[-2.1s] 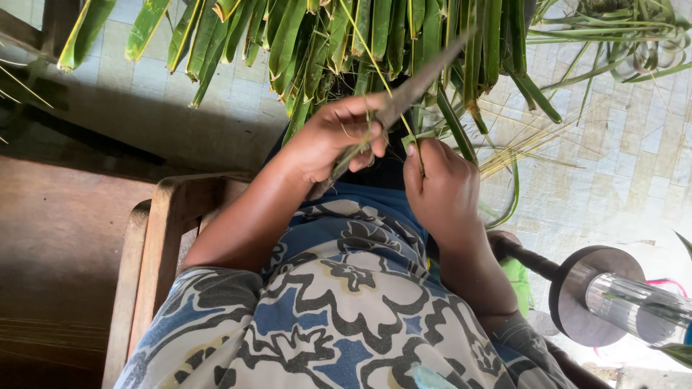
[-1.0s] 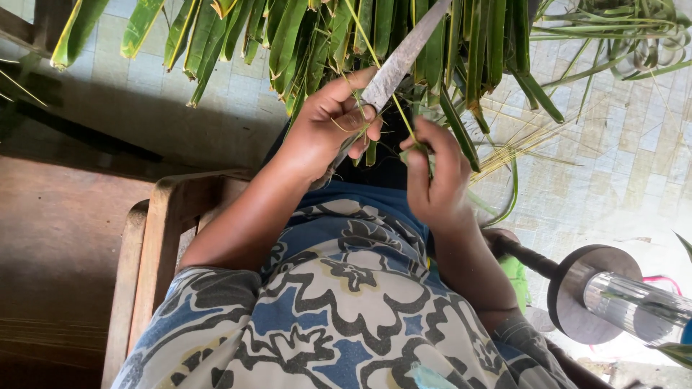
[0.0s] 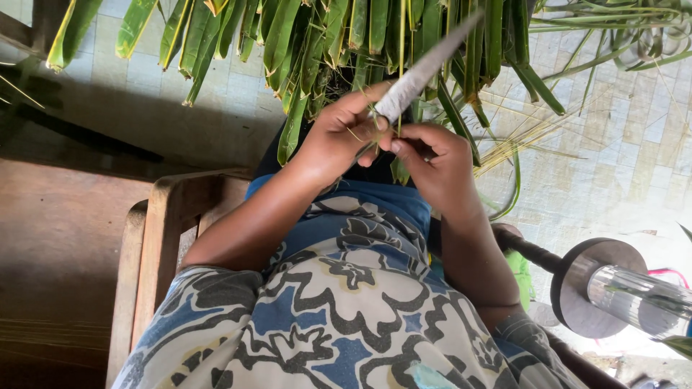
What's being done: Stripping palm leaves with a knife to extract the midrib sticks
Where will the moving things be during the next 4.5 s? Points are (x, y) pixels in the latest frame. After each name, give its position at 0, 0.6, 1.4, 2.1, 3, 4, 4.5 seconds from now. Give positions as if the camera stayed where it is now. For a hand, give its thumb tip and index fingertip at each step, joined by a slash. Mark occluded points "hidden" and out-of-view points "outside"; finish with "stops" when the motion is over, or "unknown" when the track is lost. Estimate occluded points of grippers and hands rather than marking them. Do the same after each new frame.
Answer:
long knife: (393, 105) (408, 123) (425, 139) (430, 142) (415, 119) (424, 147) (415, 129)
palm leaf midrib stick: (401, 70) (543, 146) (510, 236) (497, 259) (500, 248) (521, 244) (491, 245)
left hand: (386, 121)/(396, 83) (396, 142)/(395, 87) (409, 157)/(419, 89) (409, 163)/(413, 87) (395, 146)/(406, 109) (406, 164)/(426, 112) (405, 149)/(410, 90)
right hand: (393, 140)/(400, 128) (446, 115)/(455, 113) (434, 138)/(448, 136) (432, 149)/(450, 145) (427, 160)/(444, 162) (438, 145)/(451, 137) (430, 155)/(444, 149)

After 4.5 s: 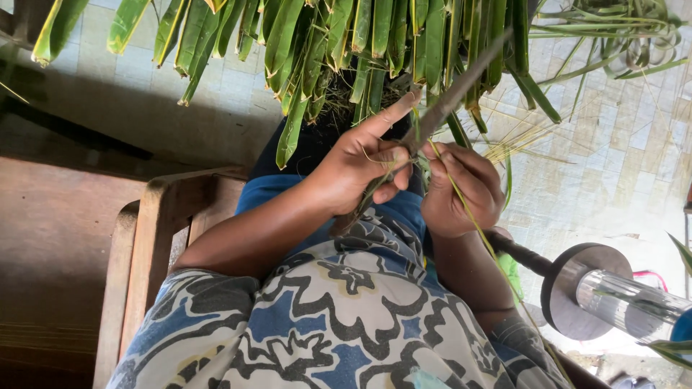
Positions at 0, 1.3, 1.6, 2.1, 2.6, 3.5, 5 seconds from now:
long knife: (417, 134) (424, 138) (414, 123) (380, 105) (414, 117) (394, 110) (417, 132)
palm leaf midrib stick: (492, 253) (505, 244) (497, 251) (515, 249) (534, 243) (533, 242) (487, 60)
left hand: (406, 154)/(412, 95) (406, 160)/(425, 115) (398, 147)/(411, 103) (378, 122)/(381, 72) (397, 141)/(410, 101) (385, 129)/(395, 89) (410, 151)/(424, 104)
right hand: (432, 161)/(446, 155) (442, 155)/(450, 149) (433, 153)/(441, 149) (451, 151)/(453, 160) (446, 143)/(450, 145) (443, 146)/(450, 146) (445, 132)/(433, 128)

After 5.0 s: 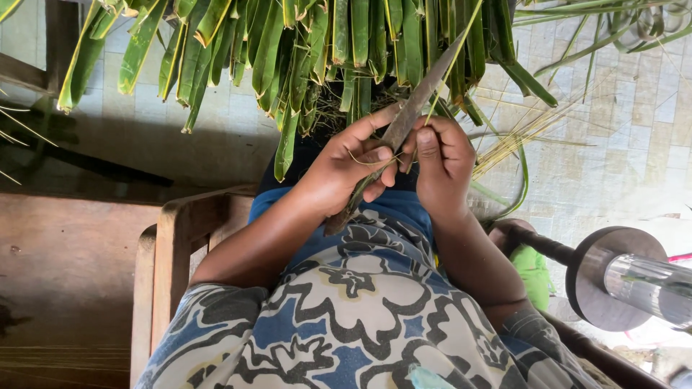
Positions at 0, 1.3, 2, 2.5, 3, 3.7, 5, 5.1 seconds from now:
long knife: (397, 131) (399, 144) (381, 130) (379, 125) (378, 116) (386, 122) (340, 101) (335, 100)
palm leaf midrib stick: (456, 54) (383, 64) (359, 58) (347, 43) (355, 44) (358, 47) (502, 111) (514, 126)
left hand: (392, 150)/(401, 104) (384, 159)/(399, 121) (369, 145)/(382, 101) (368, 141)/(382, 104) (366, 130)/(377, 94) (379, 137)/(388, 105) (339, 107)/(336, 72) (332, 104)/(323, 70)
right hand: (425, 128)/(414, 125) (403, 138)/(395, 153) (405, 146)/(397, 161) (393, 140)/(376, 153) (390, 139)/(383, 141) (401, 129)/(392, 134) (461, 109)/(468, 109) (460, 111)/(467, 109)

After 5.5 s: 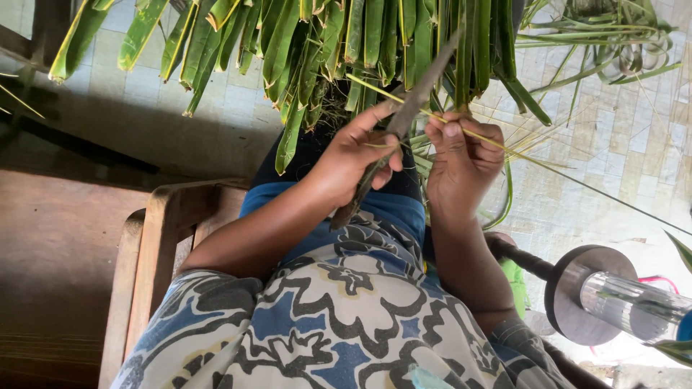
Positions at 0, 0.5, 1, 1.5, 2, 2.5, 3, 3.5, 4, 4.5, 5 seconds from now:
long knife: (398, 126) (370, 105) (369, 104) (358, 99) (401, 127) (370, 103) (352, 102) (380, 112) (407, 140) (398, 132) (409, 140)
palm leaf midrib stick: (514, 153) (511, 160) (507, 175) (514, 174) (500, 188) (484, 229) (493, 216) (471, 163) (451, 163) (451, 177) (478, 210)
left hand: (392, 139)/(398, 100) (367, 118)/(367, 75) (370, 115)/(349, 60) (360, 114)/(351, 70) (391, 142)/(400, 96) (365, 115)/(374, 80) (349, 102)/(358, 71) (373, 123)/(383, 85) (398, 152)/(413, 110) (387, 144)/(399, 108) (399, 153)/(418, 117)
right hand: (454, 125)/(463, 123) (456, 130)/(466, 128) (444, 137)/(459, 134) (453, 137)/(468, 134) (445, 141)/(456, 144) (426, 158)/(437, 166) (441, 152)/(447, 157) (436, 132)/(440, 126) (427, 134)/(435, 133) (421, 135)/(427, 137) (440, 148)/(445, 150)

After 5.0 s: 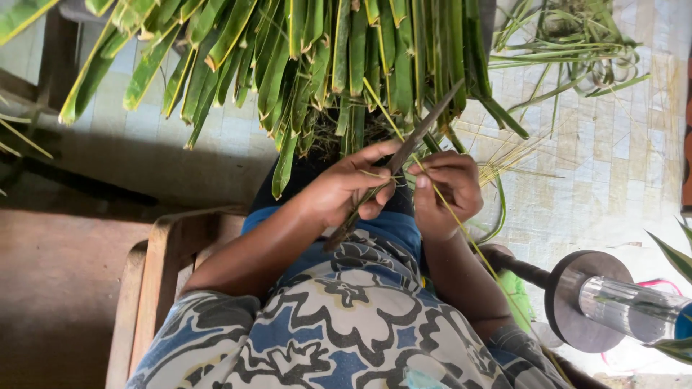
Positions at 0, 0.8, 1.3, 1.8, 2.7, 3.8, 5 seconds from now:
long knife: (395, 164) (442, 146) (445, 142) (440, 144) (425, 143) (406, 116) (394, 115)
palm leaf midrib stick: (463, 227) (506, 187) (503, 181) (513, 174) (494, 158) (475, 143) (490, 157)
left hand: (386, 176)/(401, 142) (434, 160)/(448, 126) (434, 155)/(449, 119) (430, 154)/(447, 116) (417, 152)/(430, 116) (399, 131)/(410, 91) (385, 130)/(397, 91)
right hand: (422, 170)/(427, 173) (464, 141)/(472, 140) (457, 140)/(468, 139) (470, 139)/(478, 138) (463, 137)/(463, 130) (476, 145)/(477, 137) (480, 144)/(475, 138)

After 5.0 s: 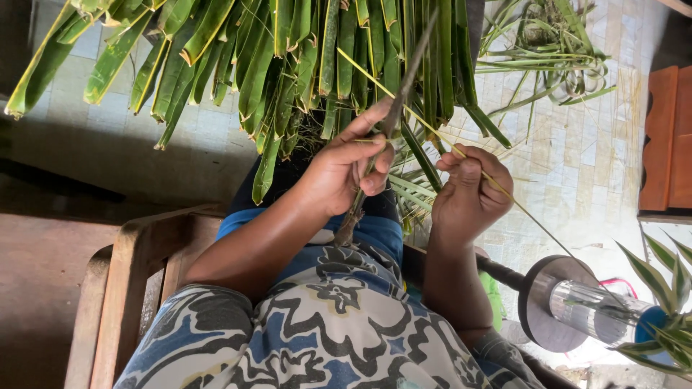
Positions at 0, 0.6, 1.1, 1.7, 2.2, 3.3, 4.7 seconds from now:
long knife: (387, 126) (403, 146) (397, 138) (408, 146) (401, 139) (379, 124) (354, 121)
palm leaf midrib stick: (481, 173) (469, 175) (448, 148) (449, 155) (447, 152) (467, 157) (478, 160)
left hand: (379, 142)/(391, 101) (392, 159)/(407, 122) (389, 151)/(406, 120) (399, 162)/(413, 121) (392, 154)/(404, 116) (374, 136)/(382, 100) (354, 120)/(361, 91)
right hand: (472, 160)/(467, 154) (447, 157)/(443, 149) (455, 152)/(452, 146) (448, 155)/(450, 149) (450, 155)/(448, 149) (469, 158)/(466, 149) (480, 158)/(471, 156)

